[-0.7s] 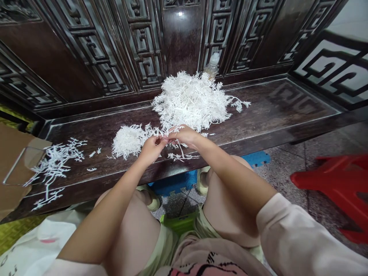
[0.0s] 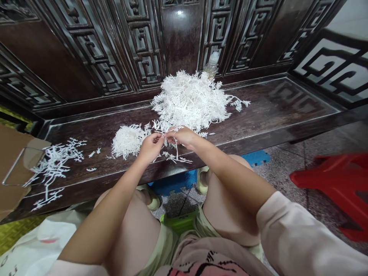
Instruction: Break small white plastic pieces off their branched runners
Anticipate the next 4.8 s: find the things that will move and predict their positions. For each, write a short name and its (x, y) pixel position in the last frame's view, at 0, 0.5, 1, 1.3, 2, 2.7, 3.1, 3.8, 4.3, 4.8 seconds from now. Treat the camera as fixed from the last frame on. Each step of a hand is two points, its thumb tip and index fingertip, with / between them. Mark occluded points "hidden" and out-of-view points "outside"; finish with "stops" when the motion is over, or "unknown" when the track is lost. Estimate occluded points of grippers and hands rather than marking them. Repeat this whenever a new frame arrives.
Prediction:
white branched plastic runner: (171, 136) (169, 136) (170, 142) (170, 141) (169, 134) (185, 128) (174, 136) (174, 139) (174, 139) (185, 137)
left hand: (165, 136)/(166, 138) (163, 139)/(160, 144) (164, 133)/(162, 139) (165, 133)/(163, 138) (164, 137)/(165, 144) (174, 147)/(171, 155) (159, 141)/(161, 138) (170, 137)/(170, 140) (163, 137)/(164, 143) (162, 145)/(163, 150)
right hand: (164, 135)/(167, 135) (166, 134)/(170, 139) (164, 132)/(164, 135) (163, 132)/(163, 134) (160, 133)/(165, 134) (183, 117)/(185, 115) (165, 132)/(166, 132) (166, 133)/(166, 133) (166, 132)/(168, 133) (180, 125)/(181, 125)

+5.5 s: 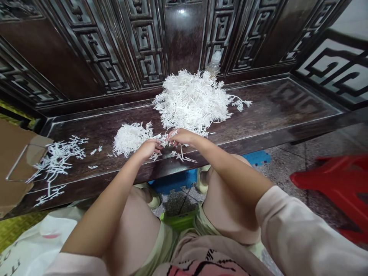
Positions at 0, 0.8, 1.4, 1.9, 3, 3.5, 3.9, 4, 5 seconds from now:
left hand: (159, 145)/(162, 145) (166, 137)/(163, 143) (164, 134)/(161, 139) (158, 147)/(156, 150) (161, 146)/(163, 143) (167, 142)/(166, 132) (167, 143)/(163, 146) (168, 143)/(162, 146) (169, 141)/(169, 139)
right hand: (168, 141)/(168, 141) (165, 137)/(167, 139) (171, 131)/(167, 133) (172, 136)/(172, 138) (172, 139)/(171, 141) (168, 140)/(168, 143) (172, 139)/(168, 143) (172, 141)/(168, 144) (174, 139)/(172, 142)

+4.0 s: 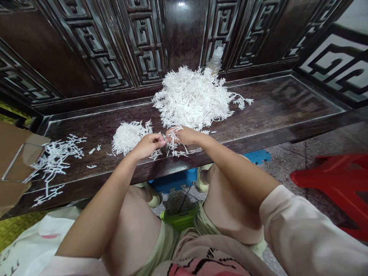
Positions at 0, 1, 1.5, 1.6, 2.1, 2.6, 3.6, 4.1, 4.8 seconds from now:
white branched plastic runner: (173, 140) (176, 138) (175, 137) (176, 136) (181, 140) (178, 139) (178, 139) (178, 139) (175, 138)
left hand: (168, 142)/(162, 146) (169, 140)/(169, 138) (168, 141)/(164, 145) (168, 139)/(164, 144) (162, 146)/(161, 149) (172, 143)/(170, 142) (173, 148)/(171, 152) (173, 146)/(171, 145) (170, 145)/(167, 149)
right hand: (172, 140)/(169, 143) (175, 138)/(172, 141) (174, 136)/(171, 139) (173, 135)/(168, 138) (179, 136)/(178, 137) (174, 140)/(174, 138) unknown

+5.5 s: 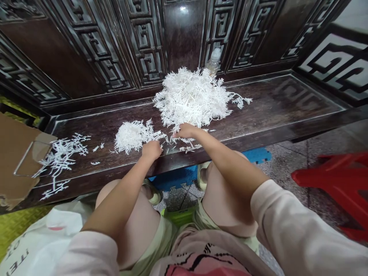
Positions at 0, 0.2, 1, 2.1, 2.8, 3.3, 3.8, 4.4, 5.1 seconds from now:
left hand: (162, 148)/(160, 149) (163, 147)/(162, 148) (167, 132)/(164, 125) (167, 132)/(166, 136) (162, 129)/(162, 132) (156, 125)/(155, 127) (159, 141)/(158, 143) (166, 133)/(167, 134) (164, 127)/(162, 129)

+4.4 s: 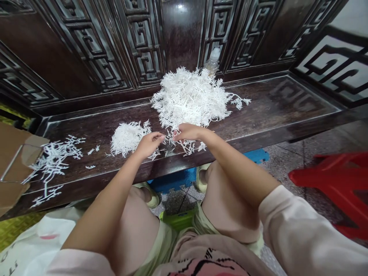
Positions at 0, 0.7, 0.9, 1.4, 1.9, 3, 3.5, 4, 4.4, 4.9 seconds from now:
white branched plastic runner: (181, 140) (175, 141) (174, 139) (172, 138) (172, 139) (180, 140) (176, 140) stops
left hand: (165, 136)/(165, 137) (163, 130)/(161, 132) (160, 129)/(159, 131) (162, 130)/(163, 133) (166, 135)/(165, 133) (164, 145)/(161, 142) (169, 137)/(168, 137) (171, 143)/(169, 145) (173, 146)/(167, 148) (170, 142)/(166, 143)
right hand: (173, 141)/(177, 139) (166, 136)/(168, 142) (166, 131)/(167, 138) (167, 133)/(171, 138) (168, 136)/(170, 140) (177, 138)/(179, 142) (173, 141)/(175, 144) (175, 142)/(176, 145) (174, 142)/(173, 142) (173, 140)/(171, 141)

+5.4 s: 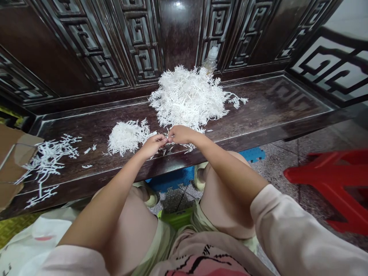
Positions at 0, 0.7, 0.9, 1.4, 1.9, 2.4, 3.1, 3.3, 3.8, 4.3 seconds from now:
white branched plastic runner: (173, 139) (172, 138) (180, 132) (180, 139) (176, 143) (177, 144) (185, 118) (194, 119) (196, 112) (186, 114)
white leafy plastic sprig: hidden hidden hidden hidden hidden hidden hidden (161, 143) (156, 135) (167, 133)
left hand: (169, 139)/(166, 144) (169, 141)/(163, 145) (176, 146)/(171, 152) (158, 147)/(158, 146) (170, 144)/(171, 143) (174, 147)/(170, 150) (164, 148)/(162, 151) (159, 149)/(155, 153) (168, 147)/(166, 148) (169, 136)/(164, 132)
right hand: (171, 140)/(171, 143) (169, 140)/(170, 139) (178, 129)/(177, 129) (178, 140)/(176, 141) (176, 148)/(175, 148) (176, 147)/(177, 149) (181, 112)/(178, 117) (182, 107)/(173, 115) (187, 99)/(174, 109) (183, 104)/(172, 108)

